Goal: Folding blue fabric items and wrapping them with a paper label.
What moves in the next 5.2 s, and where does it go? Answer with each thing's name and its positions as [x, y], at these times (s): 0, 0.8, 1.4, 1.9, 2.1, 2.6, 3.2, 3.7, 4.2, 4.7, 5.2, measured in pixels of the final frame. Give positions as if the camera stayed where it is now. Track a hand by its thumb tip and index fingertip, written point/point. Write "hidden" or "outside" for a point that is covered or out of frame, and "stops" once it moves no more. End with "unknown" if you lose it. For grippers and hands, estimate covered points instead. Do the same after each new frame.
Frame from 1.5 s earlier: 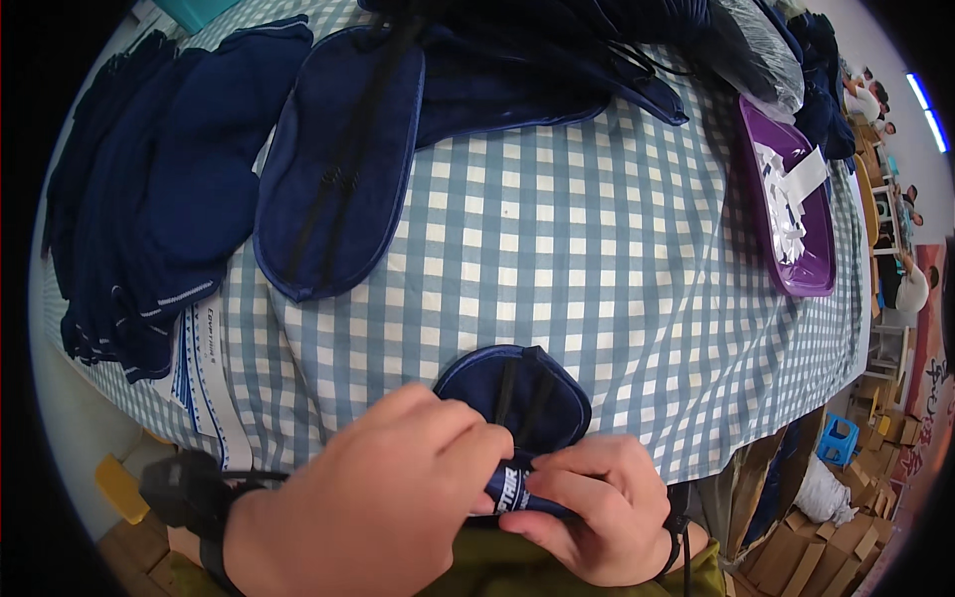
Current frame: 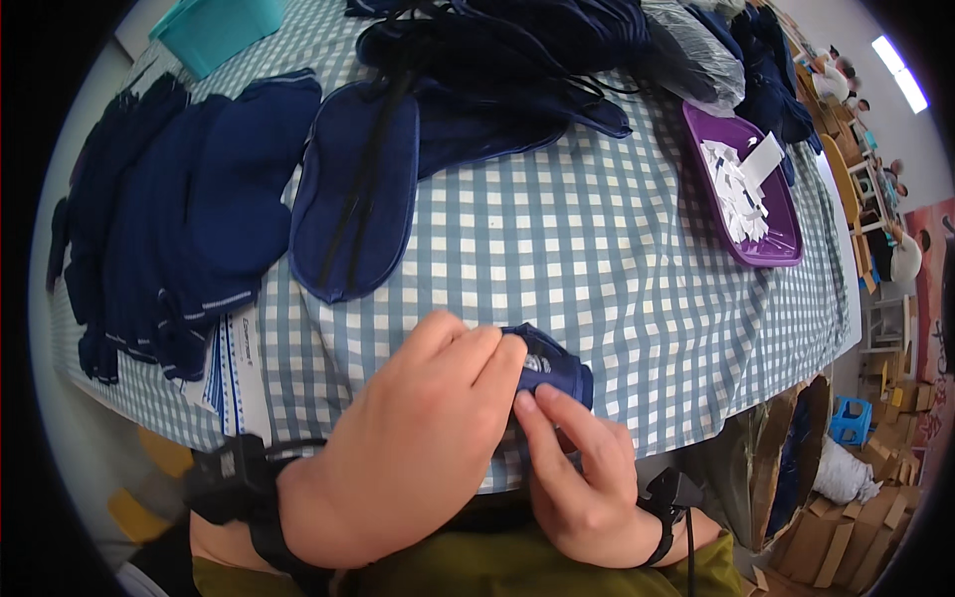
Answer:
navy blue fabric eye mask: [545, 373] [506, 309] [586, 364] [548, 504] [546, 554] [468, 542] [465, 593] [491, 554] [489, 552] [483, 545] [493, 572]
white paper label with blue trim: [248, 381] [248, 381] [248, 381] [248, 381] [248, 381] [248, 381] [248, 381] [248, 381] [243, 376] [208, 405] [173, 547]
left hand: [471, 398]/[511, 361] [452, 449]/[467, 426] [447, 447]/[464, 432] [467, 569]/[443, 460] outside/[478, 505] [444, 596]/[413, 505] outside/[440, 578] outside/[384, 547] [239, 444]/[233, 430] [191, 448]/[178, 427] [145, 570]/[142, 545]
right hand: [550, 451]/[518, 407] [551, 347]/[522, 273] [570, 407]/[576, 296] [601, 517]/[507, 456] [571, 564]/[500, 521] [454, 566]/[459, 504] outside/[458, 563] [488, 586]/[462, 514] [488, 570]/[457, 526] [482, 566]/[452, 520] [491, 595]/[456, 540]

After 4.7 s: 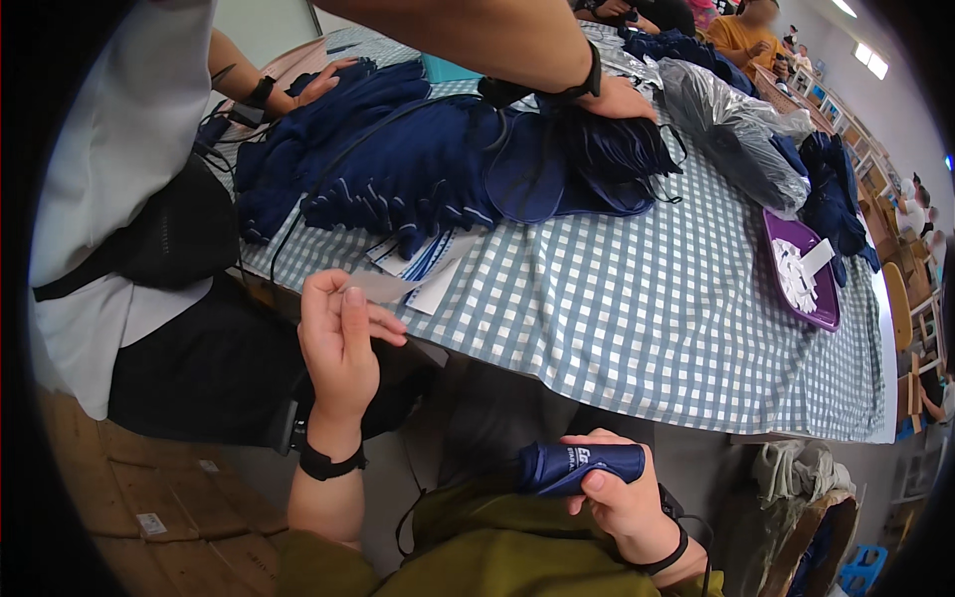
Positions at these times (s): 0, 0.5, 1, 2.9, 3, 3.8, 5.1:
navy blue fabric eye mask: [582, 466] [596, 472] [654, 483] [632, 483] [629, 483] [607, 470] [602, 504]
white paper label with blue trim: [410, 275] [330, 323] [588, 429] [602, 523] [600, 524] [617, 489] [595, 475]
left hand: [372, 294]/[366, 277] [251, 325]/[276, 308] [579, 415]/[582, 383] [563, 493]/[575, 489] [564, 494]/[576, 490] [596, 483]/[593, 470] [598, 505]/[579, 476]
right hand: [579, 479]/[560, 444] [588, 494]/[574, 438] [661, 510]/[637, 445] [601, 502]/[637, 444] [598, 502]/[636, 444] [599, 511]/[593, 437] [561, 518]/[597, 465]

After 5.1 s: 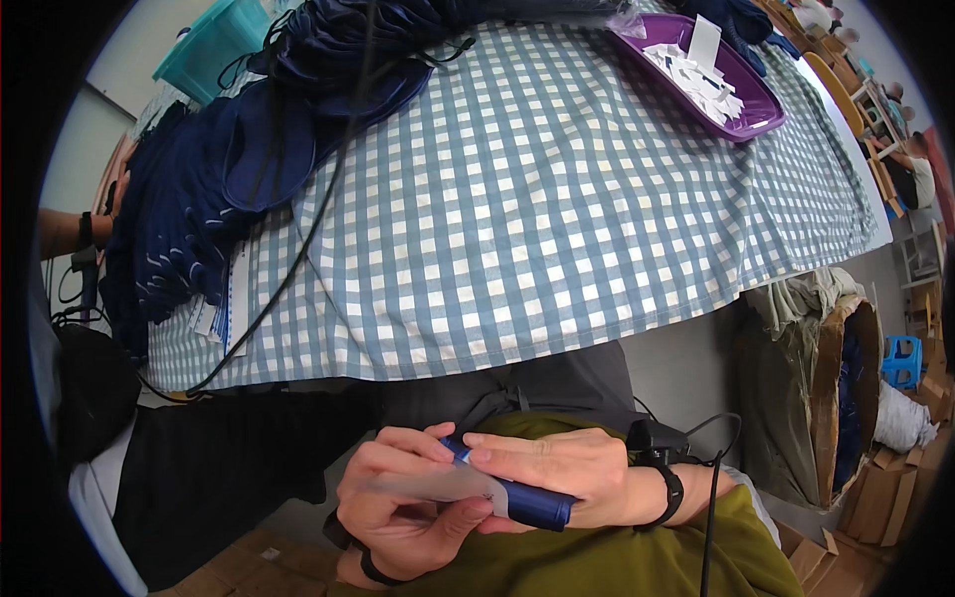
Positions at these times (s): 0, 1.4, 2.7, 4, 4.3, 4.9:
navy blue fabric eye mask: [510, 494] [477, 469] [476, 464] [452, 461] [459, 468] [471, 466]
white paper label with blue trim: [455, 484] [454, 443] [457, 465] [454, 458] [461, 467] [472, 463]
left hand: [500, 502]/[456, 476] [474, 480]/[433, 440] [462, 470]/[438, 468] [460, 476]/[435, 436] [458, 482]/[434, 441] [463, 474]/[445, 445]
right hand: [478, 517]/[476, 453] [478, 497]/[461, 448] [466, 499]/[454, 439] [460, 491]/[447, 424] [464, 502]/[445, 437] [474, 493]/[453, 440]

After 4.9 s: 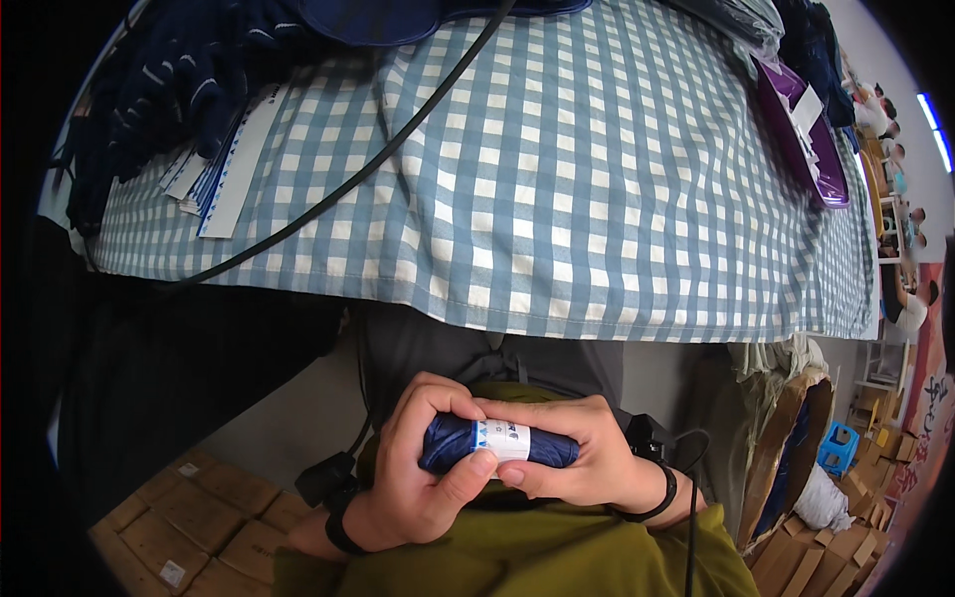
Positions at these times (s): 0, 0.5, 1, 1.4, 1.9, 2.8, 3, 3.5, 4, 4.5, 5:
navy blue fabric eye mask: [498, 443] [486, 437] [493, 433] [503, 430] [487, 428] [565, 436] [591, 427] [674, 424] [698, 433] [669, 463] [621, 452]
white paper label with blue trim: [501, 440] [489, 436] [496, 431] [499, 431] [481, 428] [565, 439] [589, 429] [675, 426] [698, 433] [663, 462] [610, 449]
small white adhesive backing strip: hidden hidden hidden [499, 466] [370, 450] hidden [378, 222] [889, 146] hidden hidden hidden
left hand: [493, 453]/[469, 412] [484, 444]/[452, 412] [495, 445]/[455, 413] [490, 472]/[481, 459] [463, 457]/[471, 456] unknown
right hand: [495, 475]/[480, 407] [483, 469]/[460, 407] [485, 471]/[471, 411] [491, 457]/[493, 392] [485, 443]/[495, 388] [540, 471]/[548, 402] [566, 463]/[575, 390] [655, 453]/[669, 396] [682, 459]/[694, 402] [631, 488]/[638, 416] [583, 479]/[587, 408]

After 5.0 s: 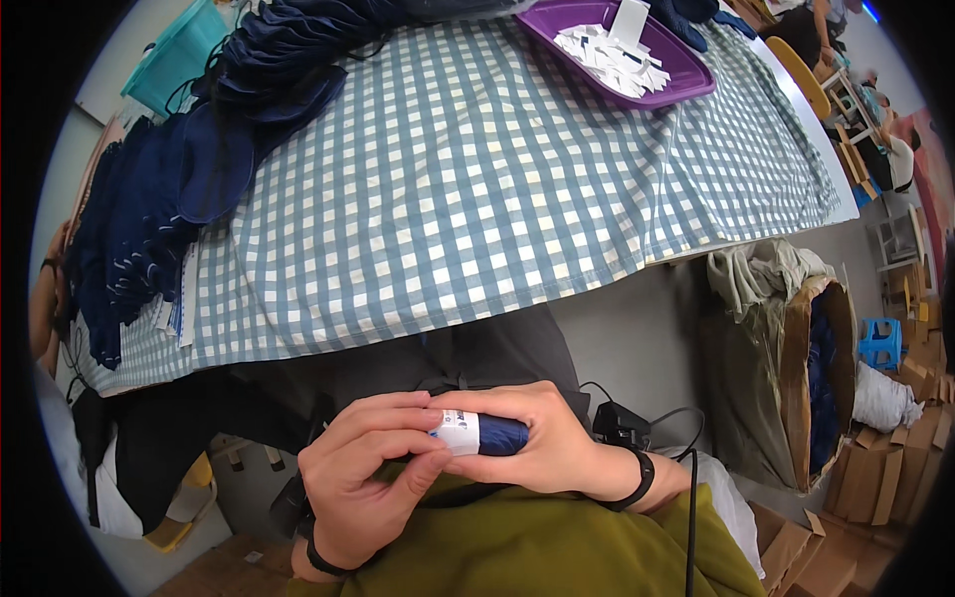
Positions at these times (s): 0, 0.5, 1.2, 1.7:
navy blue fabric eye mask: [470, 433] [468, 422] [444, 432] [410, 418]
white paper label with blue trim: [457, 431] [459, 419] [447, 434] [402, 417]
left hand: [455, 456]/[436, 443] [464, 424]/[439, 417] [418, 416]/[415, 398] [344, 375]/[382, 357]
right hand: [450, 462]/[432, 400] [453, 456]/[441, 391] [446, 457]/[423, 414] [418, 471]/[422, 422]

